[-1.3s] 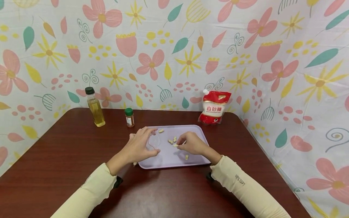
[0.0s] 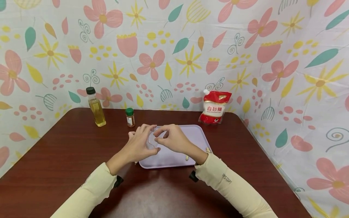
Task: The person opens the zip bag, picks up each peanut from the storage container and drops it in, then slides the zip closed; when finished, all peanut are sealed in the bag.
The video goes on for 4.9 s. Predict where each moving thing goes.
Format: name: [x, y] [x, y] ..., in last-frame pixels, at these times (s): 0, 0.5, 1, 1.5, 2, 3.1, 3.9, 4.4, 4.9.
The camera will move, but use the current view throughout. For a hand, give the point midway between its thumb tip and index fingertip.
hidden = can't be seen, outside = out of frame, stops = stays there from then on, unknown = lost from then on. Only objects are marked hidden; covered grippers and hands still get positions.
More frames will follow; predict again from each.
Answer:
peanut in shell: [187, 157] [187, 157] [187, 157] [187, 157] [188, 157] [182, 154] [169, 140] [158, 138] hidden
right hand: [160, 139] [169, 142] [183, 150] [191, 155] [195, 157] [188, 155] [173, 141] [162, 139] [159, 139]

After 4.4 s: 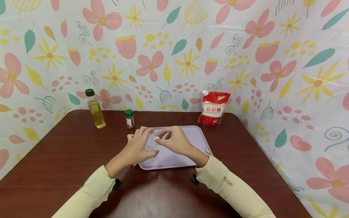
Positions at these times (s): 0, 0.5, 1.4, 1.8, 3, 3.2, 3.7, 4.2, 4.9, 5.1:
peanut in shell: [175, 140] [175, 140] [175, 140] [175, 140] [175, 140] [174, 140] [169, 136] [161, 135] [152, 138] [152, 139]
right hand: [161, 140] [158, 140] [173, 137] [177, 139] [179, 142] [179, 142] [174, 137] [165, 137] [157, 140] [156, 141]

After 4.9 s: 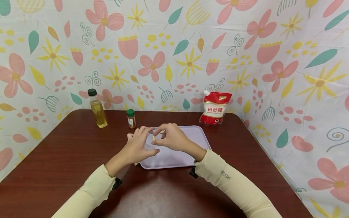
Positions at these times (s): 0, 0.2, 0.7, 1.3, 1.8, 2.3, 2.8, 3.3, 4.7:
right hand: [158, 140] [158, 141] [158, 140] [167, 134] [172, 136] [175, 139] [176, 143] [177, 144] [174, 137]

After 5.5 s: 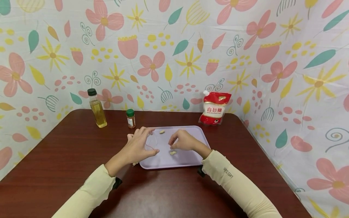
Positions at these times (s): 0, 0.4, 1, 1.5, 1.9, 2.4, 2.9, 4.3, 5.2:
clear zip bag: [148, 146] [148, 146] [148, 146] [147, 145] [144, 143] [143, 142] [142, 141] [143, 141] [146, 138]
peanut in shell: [173, 153] [172, 153] [164, 140] [149, 138] hidden hidden hidden hidden hidden
peanut in shell: [162, 132] [162, 132] [162, 132] [162, 132] [162, 132] [162, 132] [162, 131] [162, 129] [149, 132]
left hand: [163, 140] [163, 140] [163, 140] [162, 140] [159, 138] [157, 136] [155, 136] [157, 135] [160, 131]
right hand: [176, 147] [179, 154] [169, 142] [157, 140] [164, 131] [170, 130] [167, 130] [167, 130] [156, 132]

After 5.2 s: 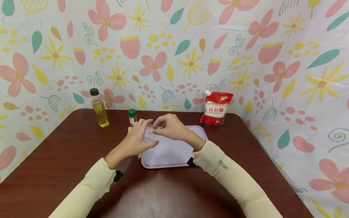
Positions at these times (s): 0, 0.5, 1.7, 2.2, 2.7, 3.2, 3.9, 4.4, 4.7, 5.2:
clear zip bag: [148, 137] [151, 135] [167, 143] [167, 141] [170, 136] [178, 137] [174, 138] stops
peanut in shell: hidden hidden hidden [212, 152] hidden hidden hidden [208, 150] [206, 150] [189, 129]
left hand: [162, 131] [164, 126] [164, 130] [167, 127] [175, 126] [188, 129] [187, 132] stops
right hand: [158, 131] [161, 136] [184, 132] [185, 132] [186, 132] [190, 136] [212, 148] [214, 152] [211, 150] [194, 132]

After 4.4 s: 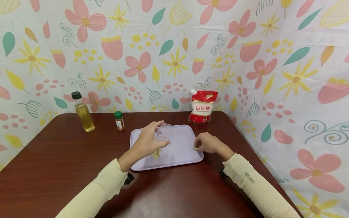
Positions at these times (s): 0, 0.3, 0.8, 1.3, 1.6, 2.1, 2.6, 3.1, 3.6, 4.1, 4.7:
clear zip bag: [160, 139] [160, 139] [162, 139] [161, 137] [160, 138] [163, 144] [164, 143] [162, 143] [164, 146] stops
peanut in shell: [195, 148] [194, 149] [174, 129] hidden hidden hidden hidden hidden hidden hidden hidden
left hand: [173, 132] [173, 132] [174, 133] [171, 127] [170, 130] [160, 132] [159, 133] [162, 133] [164, 134] stops
right hand: [201, 150] [198, 148] [180, 131] [169, 139] [172, 137] [176, 135] [178, 133] [170, 132] [167, 137] stops

